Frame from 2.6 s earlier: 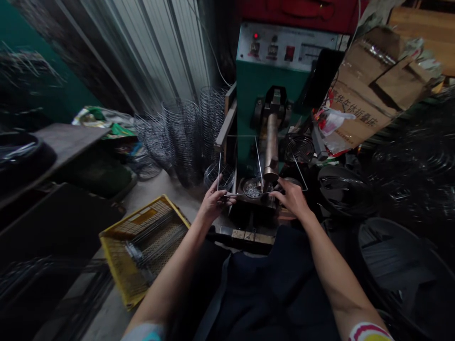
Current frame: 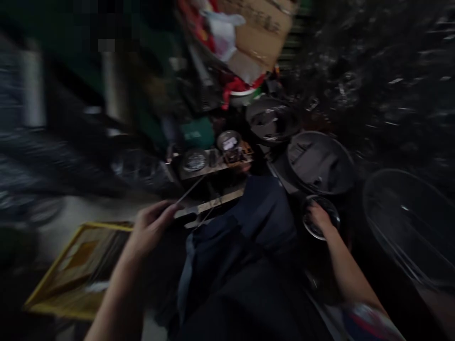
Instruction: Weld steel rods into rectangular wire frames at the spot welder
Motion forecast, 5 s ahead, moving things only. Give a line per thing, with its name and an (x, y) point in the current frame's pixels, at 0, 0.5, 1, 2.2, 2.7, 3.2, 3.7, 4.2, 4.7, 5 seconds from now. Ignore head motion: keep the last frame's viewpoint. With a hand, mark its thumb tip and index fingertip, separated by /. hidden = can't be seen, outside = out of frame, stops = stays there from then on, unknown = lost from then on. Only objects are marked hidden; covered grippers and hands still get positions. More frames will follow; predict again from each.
rectangular wire frame with crossbar: (206, 194) (180, 198) (168, 196) (159, 182) (153, 179) (149, 177) (149, 180) (152, 173) (153, 170) (162, 169)
small metal piece: hidden (298, 201) (285, 199) (165, 179) (162, 176) (157, 169) (156, 171) (161, 164) (162, 160) (165, 163)
left hand: (179, 207)/(182, 210) (164, 207)/(173, 210) (152, 212)/(164, 213) (147, 214)/(157, 219) (145, 211)/(154, 217) (141, 206)/(152, 213) (139, 205)/(148, 211) (138, 195)/(146, 203) (136, 190)/(141, 199) (141, 189)/(146, 197)
right hand: (309, 214)/(304, 211) (298, 203)/(298, 201) (283, 199)/(285, 200) (161, 179)/(172, 183) (158, 176)/(168, 180) (155, 172)/(167, 175) (155, 171)/(166, 174) (157, 167)/(173, 167) (159, 161)/(178, 166) (161, 160)/(176, 168)

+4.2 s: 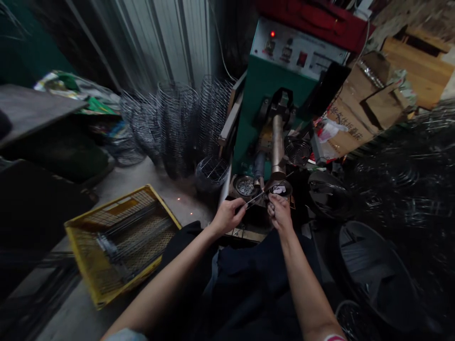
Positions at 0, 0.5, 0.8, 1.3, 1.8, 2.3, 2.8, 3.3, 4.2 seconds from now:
rectangular wire frame with crossbar: (261, 196) (263, 195) (266, 197) (260, 212) (192, 195) outside hidden hidden hidden
left hand: (246, 206)/(244, 214) (248, 202)/(244, 210) (249, 203)/(245, 209) (244, 211)/(241, 217) (127, 241)/(131, 243) (1, 274)/(19, 270) unknown
right hand: (268, 195)/(270, 199) (271, 192)/(273, 200) (271, 191)/(271, 200) (245, 257)/(246, 262) (234, 287)/(231, 287) (234, 285)/(232, 286) (230, 281)/(232, 283) (226, 278)/(227, 268) (227, 302)/(233, 287)

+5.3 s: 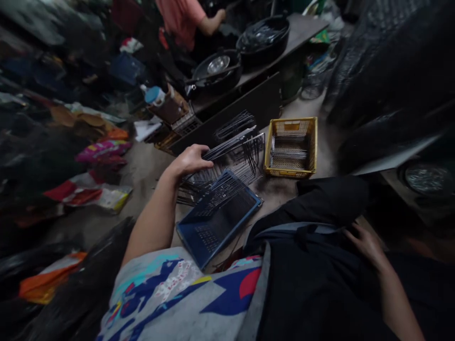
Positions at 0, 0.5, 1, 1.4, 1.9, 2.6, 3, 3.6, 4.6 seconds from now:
bundle of rectangular wire frames: (224, 164) (302, 143) (384, 168) (386, 198) (374, 207) (364, 197) (339, 192) (327, 200) (333, 209)
left hand: (213, 165)/(211, 160) (289, 142)/(287, 139) (359, 173)/(356, 159) (380, 208)/(370, 183) (422, 190)/(405, 178) (340, 166)/(337, 172) (341, 167)/(339, 168) (323, 189)/(323, 180) (341, 171)/(353, 163)
right hand: (344, 231)/(346, 227) (346, 228)/(345, 225) (354, 231)/(353, 229) (359, 238)/(359, 235) (358, 240)/(358, 238) (369, 219)/(365, 216) (354, 190)/(358, 185) (345, 203)/(347, 201) (369, 200)/(371, 200)

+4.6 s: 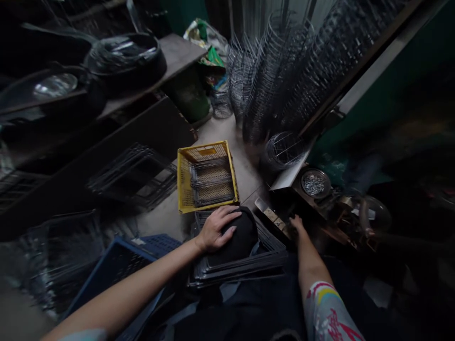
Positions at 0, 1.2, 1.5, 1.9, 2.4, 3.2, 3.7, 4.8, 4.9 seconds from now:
rectangular wire frame: hidden (291, 298) (298, 323) (301, 298) outside outside outside outside outside
left hand: (233, 229)/(242, 215) (214, 233)/(233, 218) (234, 281)/(235, 239) (232, 284)/(234, 240) (212, 295)/(230, 266) outside/(243, 321) outside outside outside
right hand: (287, 215)/(289, 214) outside outside outside outside unknown

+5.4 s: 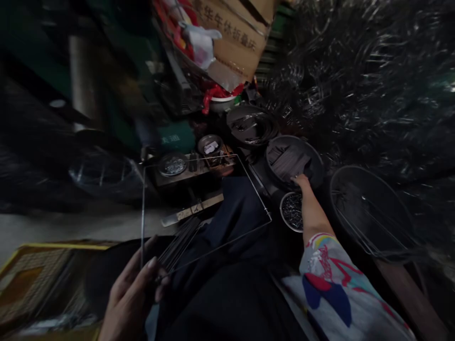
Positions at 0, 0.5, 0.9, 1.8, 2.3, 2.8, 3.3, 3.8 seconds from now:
rectangular wire frame: (203, 208) (187, 202) (183, 207) (173, 226) (176, 222) (173, 221) (173, 217) (134, 176)
straight steel rod: hidden (304, 166) (245, 170) (173, 226) (175, 222) (172, 221) (173, 217) (133, 176)
left hand: (161, 260)/(155, 238) (150, 259)/(141, 242) (136, 267)/(135, 244) (118, 312)/(120, 284) (118, 316)/(120, 285) (118, 315)/(119, 284) (120, 310)/(122, 282) (87, 244)/(88, 222)
right hand: (292, 176)/(297, 176) (298, 171)/(298, 172) (250, 211)/(247, 190) (203, 269)/(177, 259) (207, 268)/(181, 259) (205, 268)/(178, 260) (205, 265)/(179, 255) (172, 213)/(153, 192)

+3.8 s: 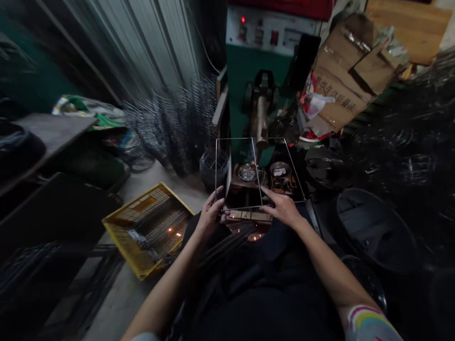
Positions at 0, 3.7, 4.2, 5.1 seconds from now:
rectangular wire frame: (257, 172) (271, 196) (260, 190) (252, 177)
straight steel rod: (257, 172) (271, 196) (260, 190) (252, 177)
small metal piece: hidden hidden (330, 238) (256, 176)
left hand: (225, 199)/(222, 187) (256, 197)/(252, 196) (248, 192)/(248, 196) (240, 194)/(243, 196)
right hand: (263, 207)/(260, 187) (359, 268)/(357, 263) (331, 234)/(331, 239) (258, 176)/(258, 182)

